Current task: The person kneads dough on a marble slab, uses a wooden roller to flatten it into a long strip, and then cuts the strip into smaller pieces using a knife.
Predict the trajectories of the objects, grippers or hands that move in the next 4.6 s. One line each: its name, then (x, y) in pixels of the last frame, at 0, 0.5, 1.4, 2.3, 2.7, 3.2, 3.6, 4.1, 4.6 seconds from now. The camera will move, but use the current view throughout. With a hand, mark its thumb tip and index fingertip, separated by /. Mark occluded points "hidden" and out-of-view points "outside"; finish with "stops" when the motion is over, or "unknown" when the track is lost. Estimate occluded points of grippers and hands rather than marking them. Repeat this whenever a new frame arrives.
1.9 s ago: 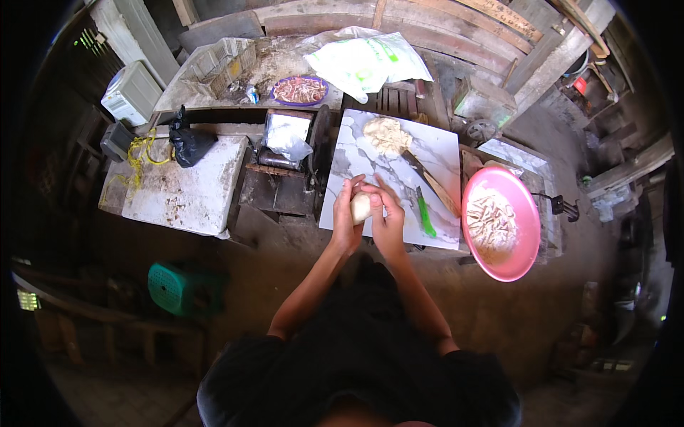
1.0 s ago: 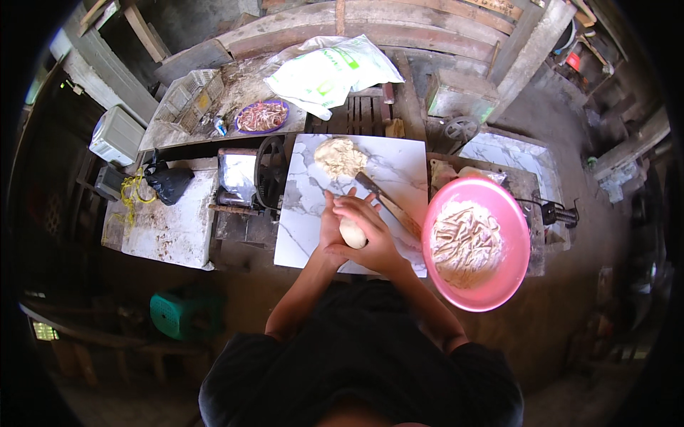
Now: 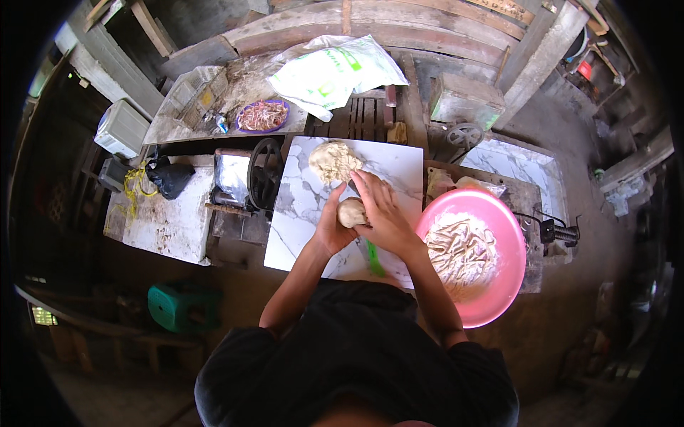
small dough ball: (352, 212) (346, 222) (334, 212) (326, 215) (310, 229) (313, 226) (315, 224) stops
wooden roller: (380, 212) (380, 212) (380, 212) (382, 215) (383, 225) (370, 228) (370, 225) (369, 226) (379, 232)
left hand: (343, 188)/(367, 197) (352, 200)/(362, 206) (343, 194)/(351, 202) (344, 226)/(333, 223) (325, 239)/(320, 246) (328, 240)/(319, 218) (333, 227)/(317, 208) (331, 216)/(330, 208) (352, 215)/(347, 204)
right hand: (359, 226)/(353, 179) (354, 233)/(356, 196) (353, 225)/(350, 217) (368, 226)/(374, 209) (381, 241)/(384, 221) (369, 246)/(368, 225) (372, 243)/(372, 221) (376, 239)/(367, 222) (370, 237)/(369, 225)

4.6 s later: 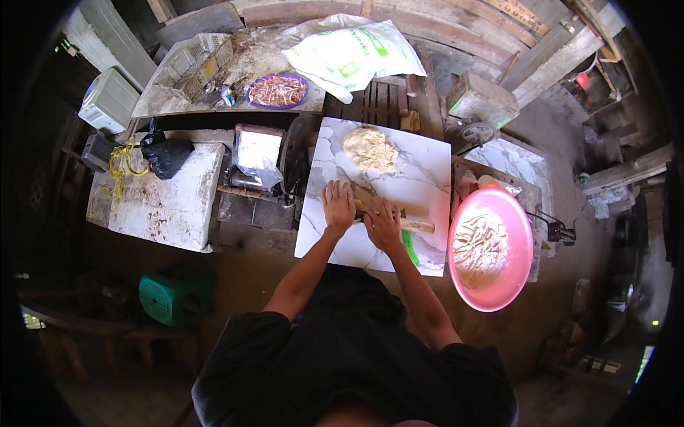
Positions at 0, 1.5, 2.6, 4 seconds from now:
wooden roller: (385, 217) (375, 225) (375, 229) (377, 236)
right hand: (367, 220)/(366, 208) (355, 221)/(358, 203) (351, 221)/(354, 202) (354, 227)/(359, 206)

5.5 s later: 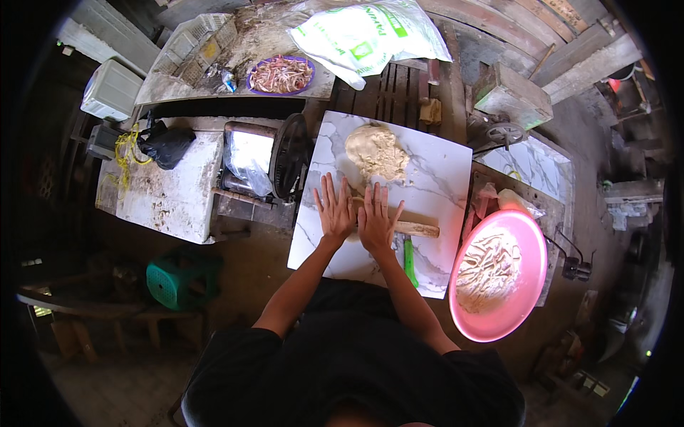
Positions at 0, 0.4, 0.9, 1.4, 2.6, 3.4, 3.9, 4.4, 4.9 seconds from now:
wooden roller: (387, 223) (387, 209) (387, 203) (388, 206) (391, 228) (391, 215) (389, 226) (387, 227) (386, 221)
left hand: (350, 198)/(340, 177) (350, 185)/(339, 164) (350, 185)/(341, 162) (352, 191)/(341, 168) (358, 215)/(347, 187) (358, 201)/(351, 174) (355, 215)/(346, 188) (353, 217)/(344, 191) (352, 202)/(344, 178)
right hand: (362, 210)/(369, 190) (361, 194)/(371, 173) (361, 189)/(369, 168) (362, 198)/(372, 177) (364, 219)/(374, 197) (363, 206)/(372, 184) (362, 220)/(370, 197) unknown

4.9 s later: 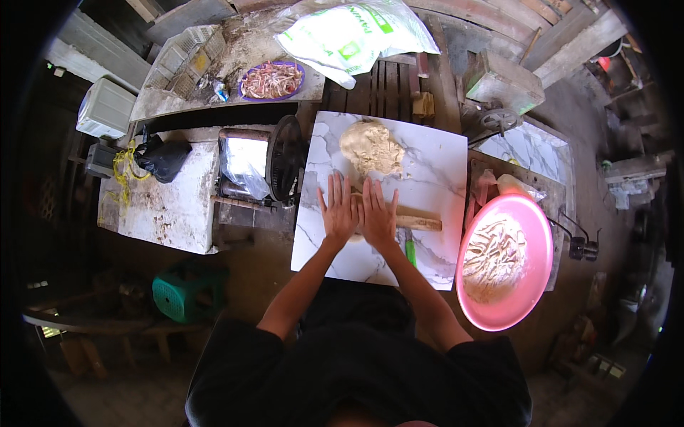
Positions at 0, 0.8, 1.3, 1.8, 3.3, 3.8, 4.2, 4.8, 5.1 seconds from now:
wooden roller: (389, 219) (391, 215) (381, 204) (413, 257) (411, 217) (396, 201) stops
left hand: (354, 202)/(344, 179) (355, 194)/(343, 171) (323, 192)/(322, 180) (356, 237)/(369, 222) (368, 210)/(369, 204) (361, 180)/(358, 165) (361, 189)/(357, 164) (364, 185)/(361, 160) (366, 189)/(364, 163)
right hand: (361, 208)/(368, 185) (361, 197)/(369, 175) (371, 216)/(369, 199) (405, 254)/(425, 246) (397, 222)/(388, 208) (378, 185)/(378, 168) (375, 193)/(378, 170) (372, 190)/(378, 168) unknown

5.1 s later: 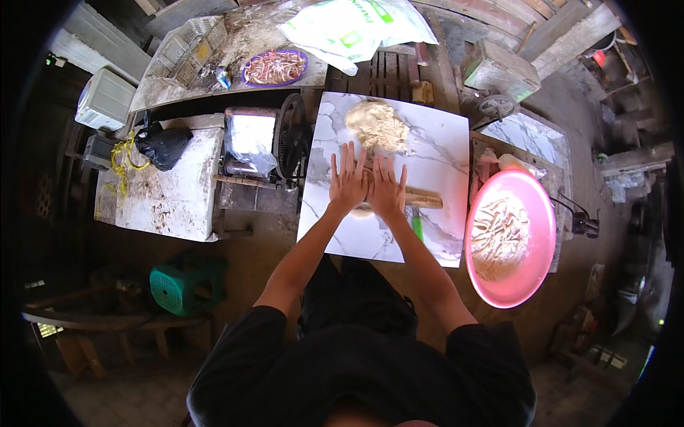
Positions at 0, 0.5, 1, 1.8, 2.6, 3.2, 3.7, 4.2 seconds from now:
wooden roller: (391, 196) (389, 196) (389, 206) (391, 199) (384, 199) (378, 188) (379, 192) (383, 203)
green-handled knife: (417, 225) (417, 225) (417, 225) (417, 225) (411, 236) (435, 198) (438, 179) (438, 179)
left hand: (364, 180)/(362, 155) (364, 179)/(360, 153) (361, 190)/(358, 167) (363, 188)/(359, 164) (353, 188)/(351, 168) (340, 179)/(336, 160) (347, 179)/(343, 156) (342, 177)/(334, 160)

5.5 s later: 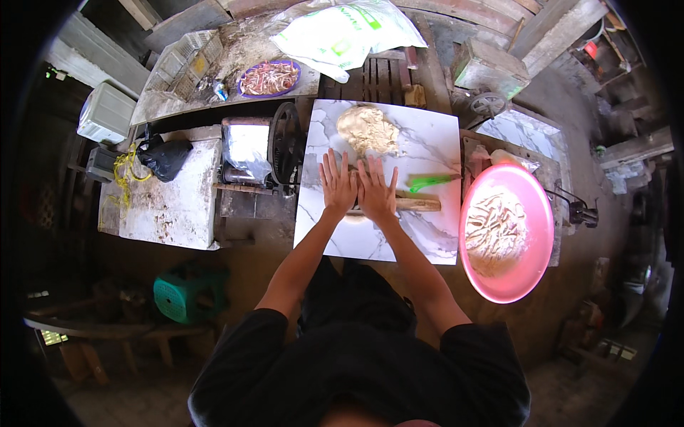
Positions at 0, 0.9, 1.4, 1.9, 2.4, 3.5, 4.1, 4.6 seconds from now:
wooden roller: (389, 203) (388, 201) (389, 201) (389, 198) (387, 206) (379, 192) stops

